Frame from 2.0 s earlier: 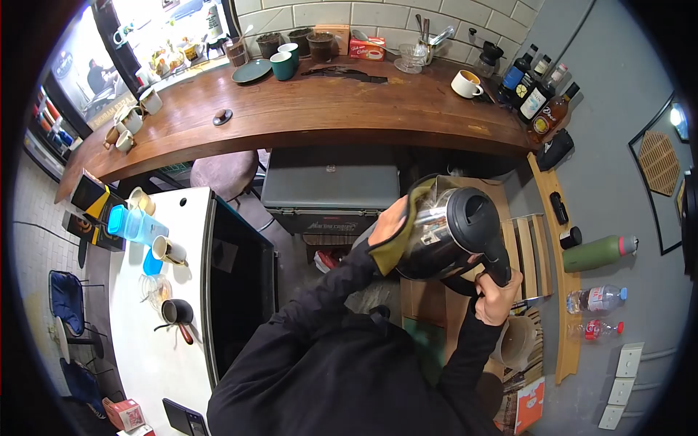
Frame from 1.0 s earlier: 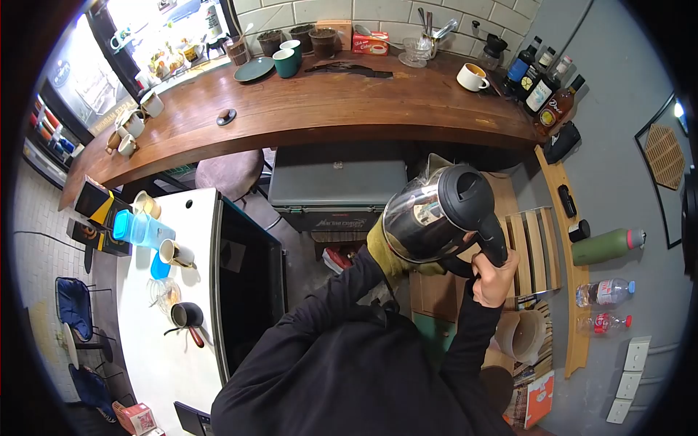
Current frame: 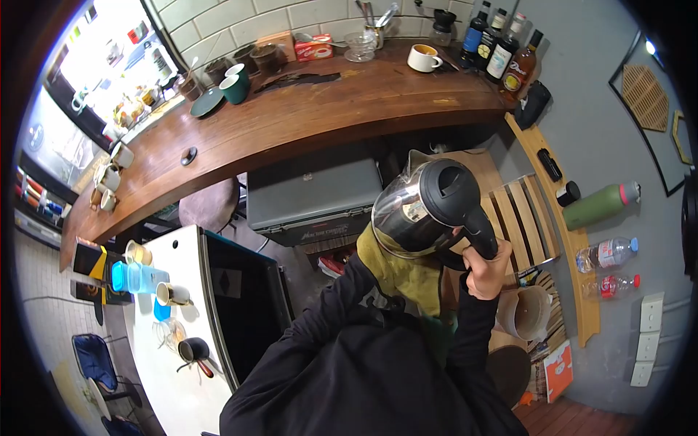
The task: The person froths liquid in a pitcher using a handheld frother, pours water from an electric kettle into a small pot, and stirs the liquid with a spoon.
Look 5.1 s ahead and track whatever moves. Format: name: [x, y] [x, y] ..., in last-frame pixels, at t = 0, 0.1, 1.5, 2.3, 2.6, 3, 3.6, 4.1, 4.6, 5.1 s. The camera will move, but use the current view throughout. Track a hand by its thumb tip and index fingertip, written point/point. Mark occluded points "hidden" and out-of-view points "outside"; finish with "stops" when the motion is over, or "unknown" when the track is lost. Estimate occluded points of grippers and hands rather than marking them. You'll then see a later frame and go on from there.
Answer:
steel and black electric kettle: [426, 206] [429, 207] [445, 221] [467, 190] [465, 174] stops
yellow-green and gray cloth: [399, 272] [397, 270] [339, 224] [320, 235] [361, 230] [362, 226] [377, 220] [436, 208] [464, 230] [466, 228]
left hand: [432, 232]/[428, 199] [423, 228]/[417, 197] [336, 223]/[348, 205] [334, 217]/[339, 212] [383, 226]/[376, 213] [389, 219]/[383, 206] [397, 215]/[392, 199] [434, 192]/[443, 198] [418, 193]/[438, 208] [440, 213]/[445, 196]
right hand: [467, 248]/[470, 256] [469, 249]/[474, 258] [483, 260]/[481, 266] [480, 208]/[481, 209] [479, 191]/[482, 192] [473, 189]/[475, 190] [473, 192]/[480, 192] [454, 230]/[451, 228] [494, 228]/[492, 216] [499, 241]/[501, 226]

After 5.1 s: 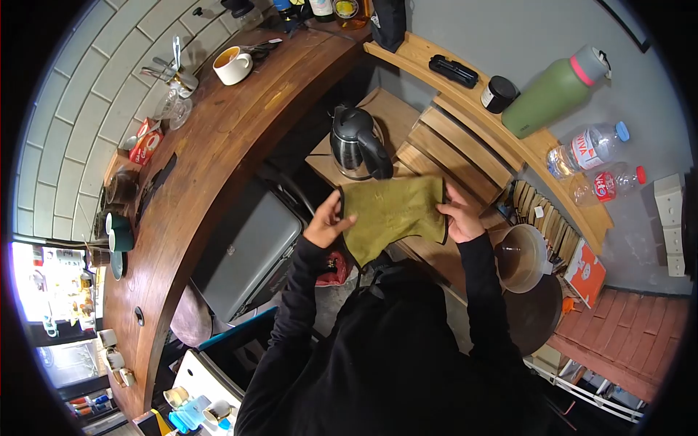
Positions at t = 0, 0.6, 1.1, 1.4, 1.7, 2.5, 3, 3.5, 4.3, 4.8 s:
yellow-green and gray cloth: [393, 214] [391, 189] [411, 199] [427, 193] [444, 167] [465, 134] stops
left hand: [353, 220]/[348, 195] [328, 207]/[349, 195] [391, 202]/[389, 174] [416, 213]/[421, 182] [385, 199]/[393, 182] [390, 211]/[394, 200] [312, 244]/[323, 245] [263, 308]/[275, 306] [273, 431]/[273, 425] [251, 419]/[251, 413]
right hand: [438, 206]/[433, 184] [446, 190]/[440, 184] [426, 193]/[432, 172] [428, 195]/[430, 184] [472, 154]/[476, 146] [458, 154]/[458, 161] [369, 180]/[372, 189] [284, 269]/[291, 271] [251, 402]/[255, 401] [191, 367]/[190, 364]

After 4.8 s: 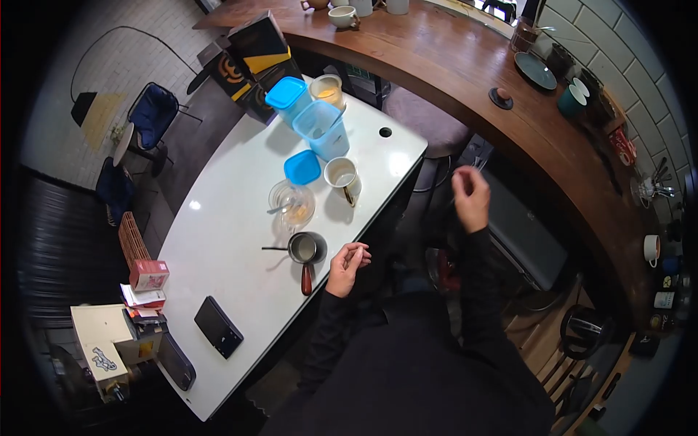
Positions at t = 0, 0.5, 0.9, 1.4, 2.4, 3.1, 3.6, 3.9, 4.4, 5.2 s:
small black lid with wooden knob: [501, 98] [499, 97] [351, 163] [309, 244] [300, 247] [301, 247] [313, 243] [313, 243] [323, 230] [314, 220]
small black gooseneck pot with wooden handle: [305, 249] [305, 249] [305, 249] [305, 249] [305, 249] [305, 249] [313, 246] [312, 247] [321, 234] [317, 222]
clear glass pitcher: [291, 205] [291, 205] [291, 205] [291, 205] [291, 205] [291, 205] [291, 202] [292, 202] [279, 239] [293, 250]
metal spoon: [279, 209] [279, 209] [279, 209] [279, 209] [279, 209] [279, 209] [282, 207] [282, 206] [271, 243] [280, 256]
left hand: [360, 250]/[365, 246] [381, 223]/[386, 218] [346, 259]/[356, 252] [271, 280]/[279, 275] [253, 251]/[262, 249] [261, 217]/[262, 203] [293, 221]/[280, 181] [296, 215]/[282, 181] [282, 255]/[271, 218] [299, 264]/[280, 234]
right hand: [455, 176]/[457, 173] [496, 94]/[507, 92] [353, 169]/[350, 153] [310, 255]/[302, 238] [296, 255]/[300, 240] [294, 280]/[303, 236] [326, 279]/[314, 237] [327, 273]/[311, 236] [333, 263]/[321, 222] [333, 249]/[308, 211]

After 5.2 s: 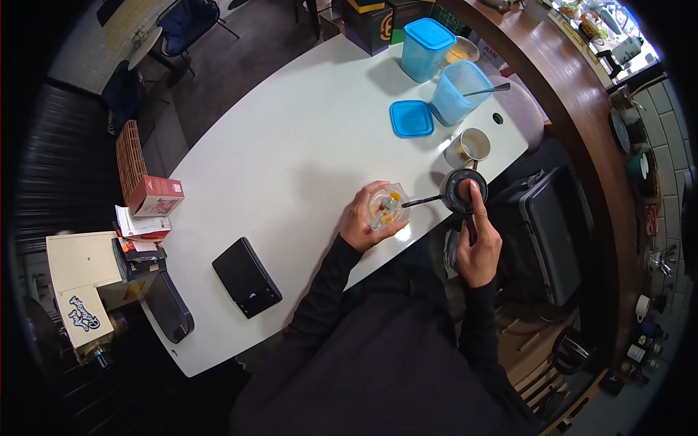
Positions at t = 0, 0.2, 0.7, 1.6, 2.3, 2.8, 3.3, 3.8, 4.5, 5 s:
small black lid with wooden knob: [466, 190] [467, 191] [472, 187] [469, 190] [478, 186] [477, 186] [475, 188] [474, 189] [478, 185] [479, 186]
right hand: [470, 226]/[477, 181] [470, 229]/[478, 183] [475, 225]/[481, 179] [474, 229]/[479, 181] [480, 228]/[489, 177] [480, 228]/[487, 178] [478, 229]/[485, 180] [479, 231]/[485, 180] [481, 227]/[490, 176] [481, 227]/[491, 179]

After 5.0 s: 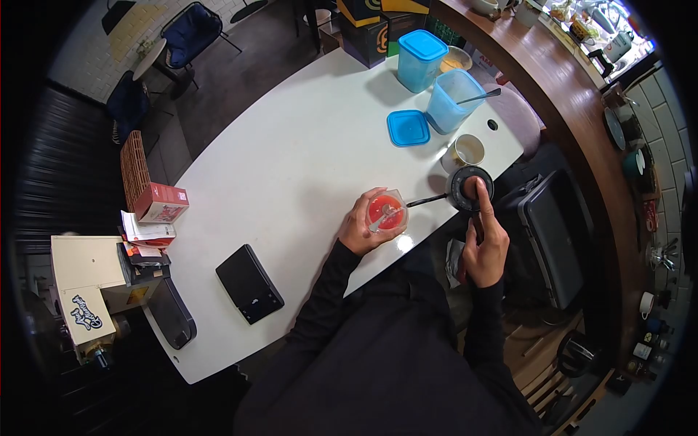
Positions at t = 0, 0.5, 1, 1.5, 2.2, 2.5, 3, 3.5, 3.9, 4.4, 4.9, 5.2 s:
small black lid with wooden knob: [472, 187] [467, 190] [454, 185] [442, 180] stops
small black gooseneck pot with wooden handle: [469, 191] [459, 195] [444, 192] [435, 185] stops
metal spoon: [381, 220] [380, 219] [380, 221] [380, 221] [378, 226] [378, 228] [393, 220] [410, 211] [457, 186] [490, 159] [477, 159] [476, 159]
right hand: [476, 228]/[483, 179] [468, 224]/[480, 180] [451, 217]/[468, 177] [441, 213]/[452, 172] [431, 214]/[445, 173] [379, 244]/[368, 221] [383, 228]/[382, 219] [420, 217]/[428, 213] [495, 188]/[489, 195] [509, 163]/[504, 170] [487, 150]/[488, 161] [486, 150]/[486, 161]

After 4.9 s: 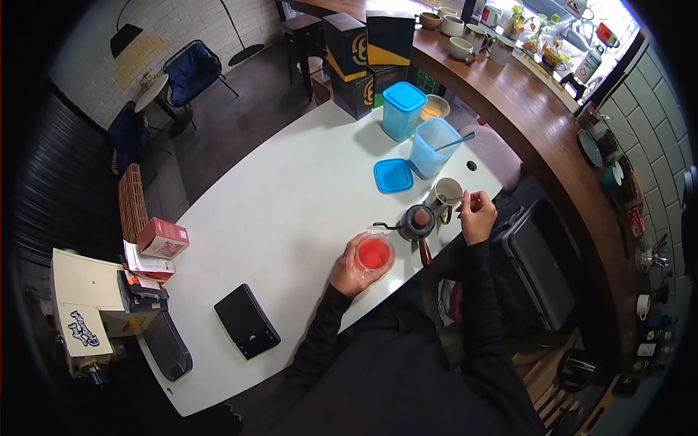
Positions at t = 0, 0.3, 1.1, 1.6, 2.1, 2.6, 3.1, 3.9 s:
small black lid with wooden knob: [420, 218] [420, 218] [421, 218] [421, 219] [436, 214] [439, 222] [435, 225] [442, 220]
small black gooseneck pot with wooden handle: [417, 222] [417, 222] [416, 224] [416, 223] [430, 220] [437, 224] [434, 226] [441, 221]
right hand: [465, 190]/[466, 200] [463, 191]/[465, 200] [420, 248]/[436, 213] [418, 245]/[431, 207] [437, 239]/[447, 201] [446, 252]/[443, 210] [442, 254]/[436, 214] [451, 249]/[441, 213]

